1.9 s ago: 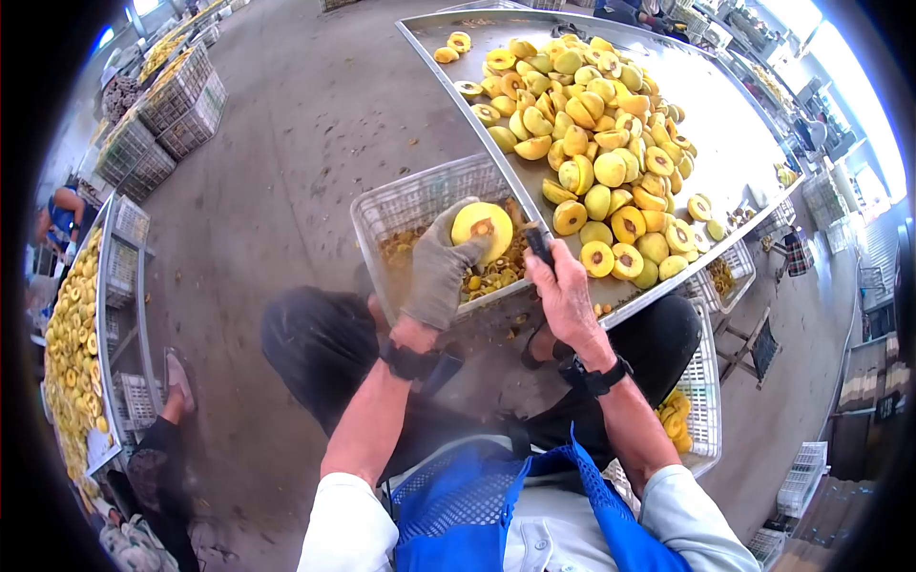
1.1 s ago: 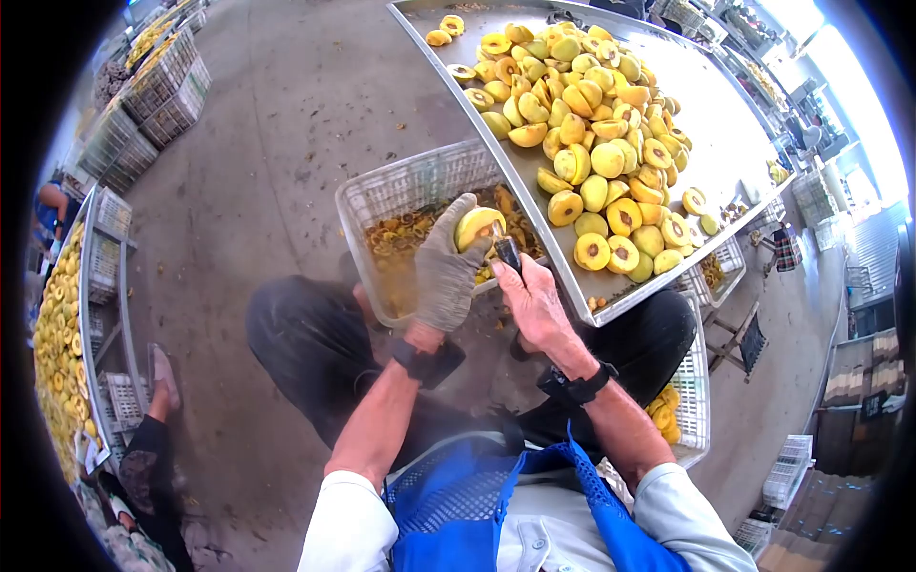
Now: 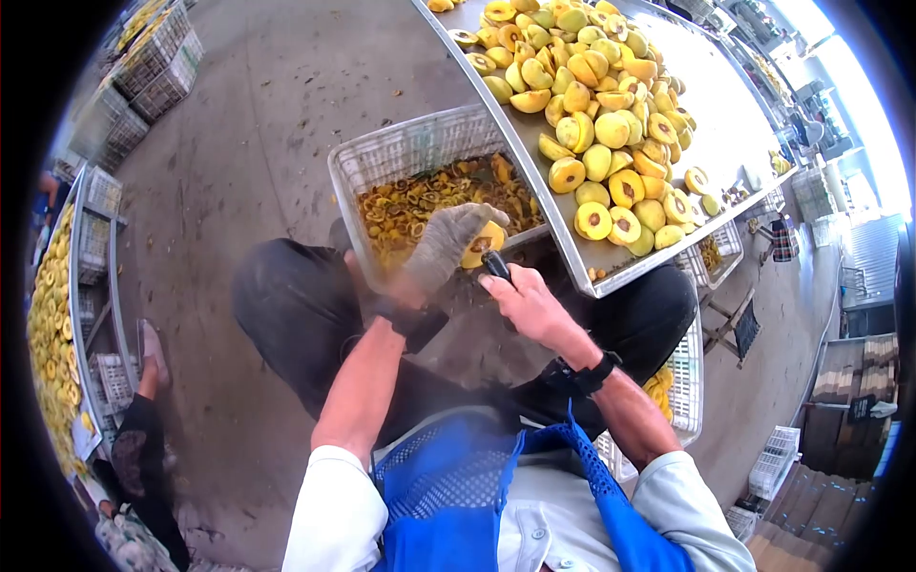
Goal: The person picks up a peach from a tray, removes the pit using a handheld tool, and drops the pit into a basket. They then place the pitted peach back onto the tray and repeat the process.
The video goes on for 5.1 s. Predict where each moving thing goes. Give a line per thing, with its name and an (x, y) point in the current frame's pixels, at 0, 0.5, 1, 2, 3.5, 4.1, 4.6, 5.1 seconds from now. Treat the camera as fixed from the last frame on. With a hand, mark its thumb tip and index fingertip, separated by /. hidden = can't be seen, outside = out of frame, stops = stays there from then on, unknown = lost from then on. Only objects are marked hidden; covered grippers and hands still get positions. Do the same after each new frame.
black-handled pitting tool: (495, 265) (493, 273) (488, 273) (477, 272) (487, 272) (485, 282) stops
yellow peach half: (484, 243) (495, 242) (489, 240) (471, 243) (482, 259) (481, 265) (480, 261) (475, 255)
left hand: (488, 205)/(504, 220) (496, 213)/(506, 225) (491, 212)/(498, 225) (454, 211)/(470, 219) (482, 221)/(496, 236) (486, 234)/(489, 247) (471, 223)/(484, 237) (461, 223)/(474, 235)
right hand: (485, 277)/(506, 294) (483, 281)/(505, 290) (477, 287)/(504, 290) (473, 284)/(489, 284) (492, 278)/(500, 296) (484, 287)/(494, 303) (482, 290)/(501, 293) (481, 296)/(497, 294)

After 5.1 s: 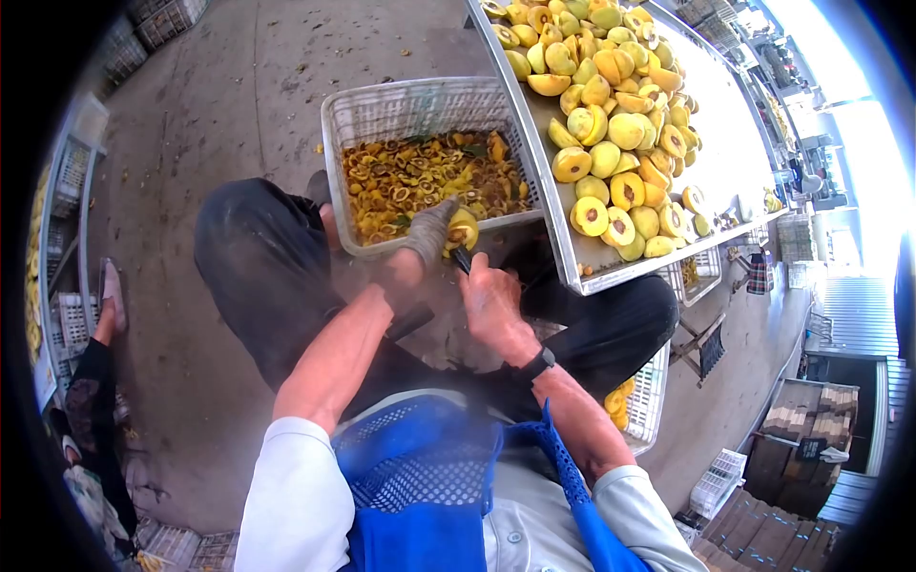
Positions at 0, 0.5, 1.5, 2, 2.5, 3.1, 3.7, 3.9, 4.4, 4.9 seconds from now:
black-handled pitting tool: (462, 259) (464, 252) (462, 234) (496, 226) (522, 203) (489, 234) (476, 240) (472, 241) (462, 246) (489, 238)
yellow peach half: (461, 230) (455, 221) (440, 207) (436, 203) (433, 210) (606, 232) hidden hidden hidden hidden
left hand: (452, 194)/(463, 208) (439, 183)/(460, 199) (404, 178)/(426, 186) (403, 173)/(427, 185) (404, 176)/(423, 187) (620, 221)/(621, 202) (602, 215)/(623, 185) (597, 231)/(607, 203) (630, 156)/(638, 121) (632, 154)/(652, 115)
right hand: (462, 274)/(479, 274) (458, 261)/(473, 256) (453, 242)/(466, 230) (480, 230)/(491, 240) (512, 210)/(526, 207) (477, 250)/(491, 241) (463, 261)/(476, 257) (465, 253)/(475, 247) (460, 259)/(472, 261) (466, 251)/(478, 249)

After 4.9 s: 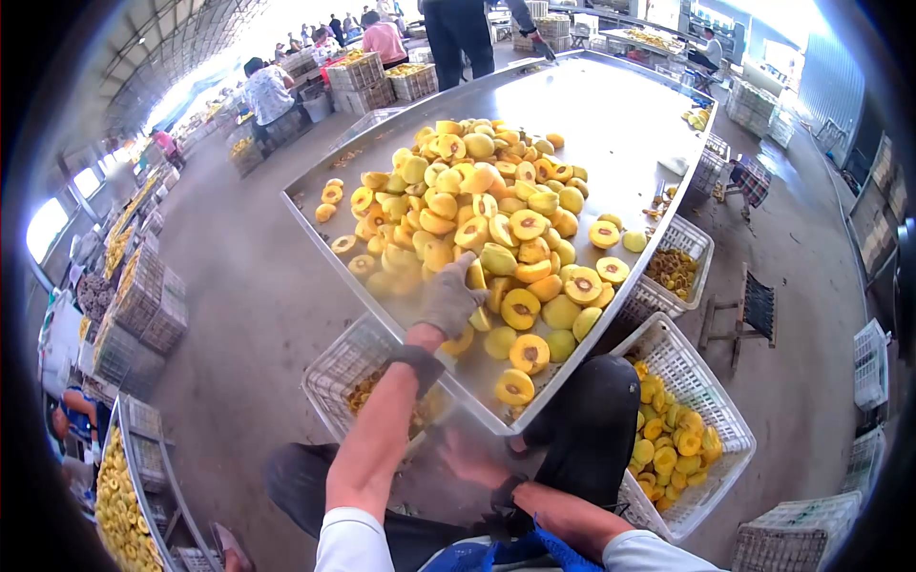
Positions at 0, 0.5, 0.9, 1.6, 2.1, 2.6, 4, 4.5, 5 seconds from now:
black-handled pitting tool: (437, 428) (439, 416) (426, 385) (401, 407) (406, 408) (411, 412) (421, 433) (426, 437) (426, 445)
yellow peach half: (474, 276) (389, 339) (380, 384) (375, 390) (377, 394) (380, 397) (397, 423) (410, 419) (423, 421)
left hand: (483, 287)/(470, 242) (390, 356)/(388, 324) (376, 383)/(378, 358) (372, 390)/(366, 367) (379, 395)/(363, 375) (385, 398)/(366, 377) (386, 405)/(403, 389) (399, 403)/(418, 404) (412, 405)/(424, 403)
right hand: (437, 440)/(448, 432) (433, 426)/(443, 421) (412, 397)/(424, 393) (392, 415)/(410, 410) (402, 418)/(420, 417) (410, 425)/(424, 421) (424, 446)/(438, 448) (427, 451)/(444, 452) (426, 456)/(442, 457)

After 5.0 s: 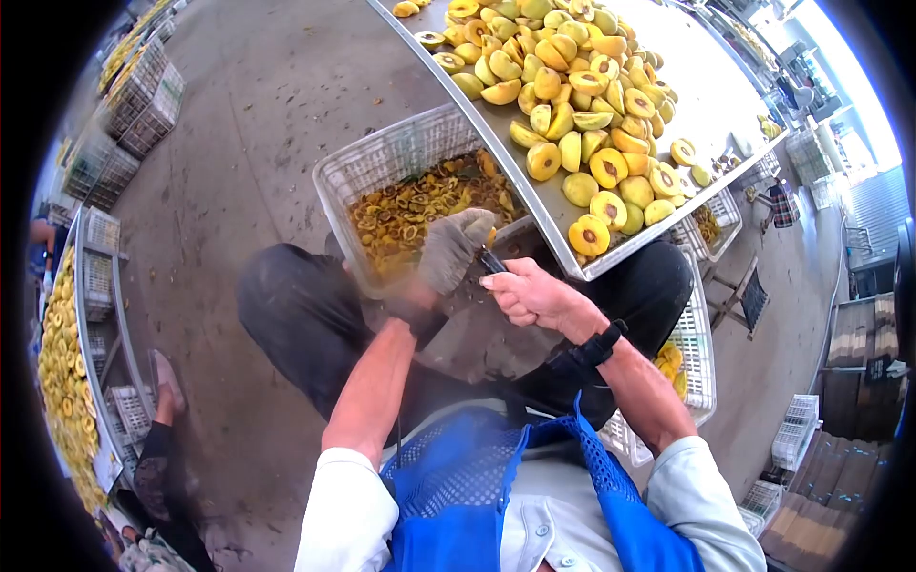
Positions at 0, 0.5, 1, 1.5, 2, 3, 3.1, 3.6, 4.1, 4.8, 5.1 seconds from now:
black-handled pitting tool: (491, 263) (486, 265) (482, 255) (469, 244) (462, 249) (507, 236) (505, 237) (495, 255) (654, 234) (706, 180) (703, 171)
yellow peach half: (490, 236) (487, 237) (474, 233) (456, 224) (446, 229) (426, 233) (436, 221) (732, 317) hidden hidden hidden
left hand: (489, 212)/(494, 218) (485, 216)/(491, 222) (466, 206)/(483, 212) (436, 192)/(460, 200) (424, 201)/(444, 209) (392, 213)/(422, 211) (408, 202)/(433, 200) (678, 226)/(667, 177) (431, 52)/(412, 39) (466, 45)/(455, 26) (466, 58)/(460, 44)
right hand: (485, 277)/(507, 283) (478, 282)/(498, 290) (474, 270)/(492, 279) (460, 256)/(474, 264) (458, 259)/(462, 258) (507, 252)/(514, 245) (505, 250)/(514, 247) (493, 271)/(502, 263) (638, 230)/(641, 232) (699, 177)/(704, 179) (699, 171)/(703, 176)

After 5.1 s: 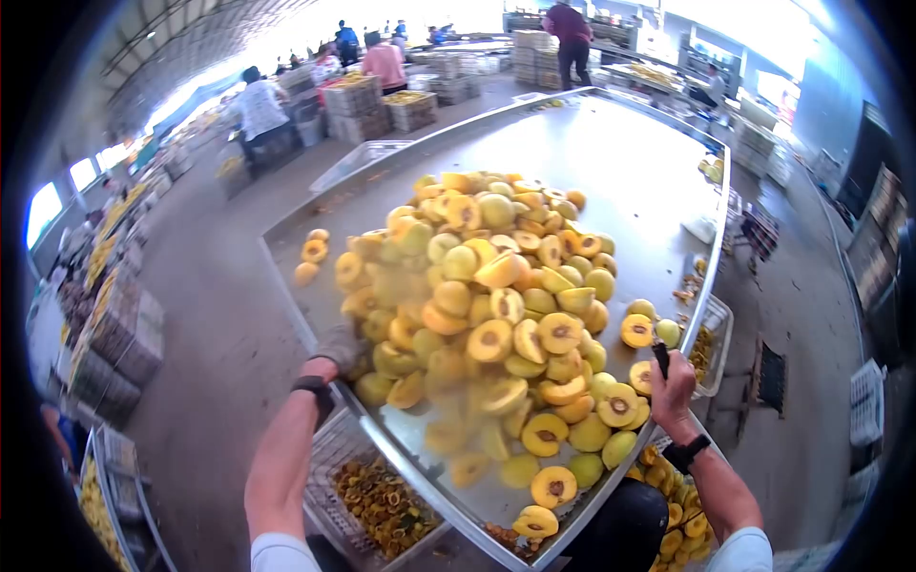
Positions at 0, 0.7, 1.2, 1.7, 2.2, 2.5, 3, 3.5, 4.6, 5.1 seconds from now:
yellow peach half: (305, 272) (305, 272) (305, 272) (305, 272) (305, 272) (305, 272) (305, 272) (308, 258) (351, 319) (301, 393)
left hand: (366, 340)/(358, 318) (389, 386)/(393, 375) (357, 246)/(336, 237) (368, 254)/(371, 264) (383, 303)/(382, 295) (376, 344)/(376, 324) (312, 308)/(304, 291) (317, 260)/(315, 249) (350, 326)/(347, 309) (274, 401)/(298, 365)

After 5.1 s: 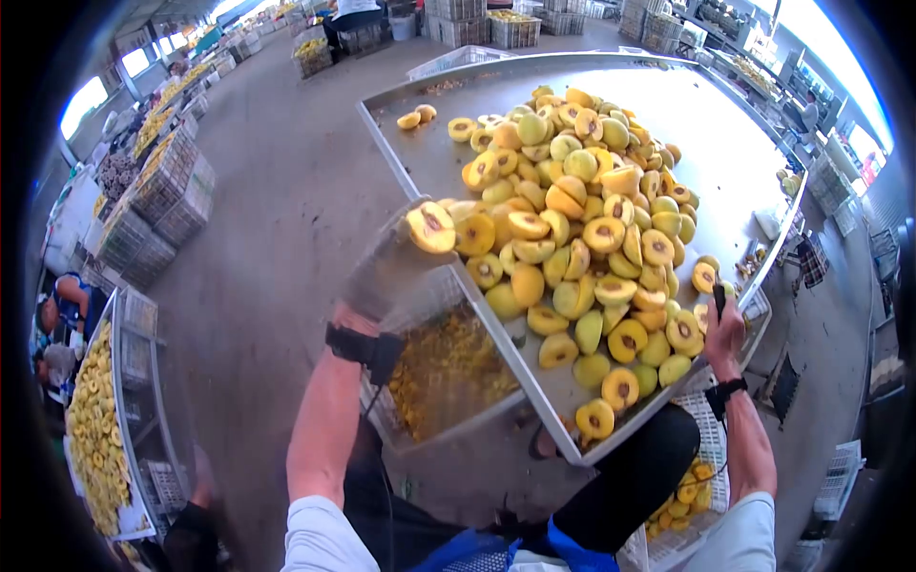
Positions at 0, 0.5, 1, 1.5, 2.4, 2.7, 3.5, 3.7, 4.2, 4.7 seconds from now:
black-handled pitting tool: (719, 300) (490, 414) (480, 418) (484, 421) (482, 423) (480, 426) (488, 434) (484, 438) (470, 422) (466, 422)
yellow peach half: (431, 227) (432, 377) (449, 401) (466, 402) (467, 401) (472, 405) (480, 414) (480, 416) (468, 399) (469, 394)
left hand: (414, 222)/(436, 199) (415, 369)/(434, 342) (418, 389)/(443, 365) (442, 390)/(456, 371) (461, 399)/(463, 380) (459, 397)/(467, 379) (464, 395)/(477, 381) (463, 396)/(476, 382) (446, 383)/(461, 370) (447, 377)/(458, 366)
right hand: (713, 297)/(720, 302) (478, 424)/(499, 431) (471, 430)/(493, 432) (470, 438)/(478, 441) (470, 440)/(474, 447) (471, 438)/(483, 444) (480, 448)/(496, 446) (477, 450)/(493, 460) (468, 431)/(476, 444) (466, 428)/(471, 441)

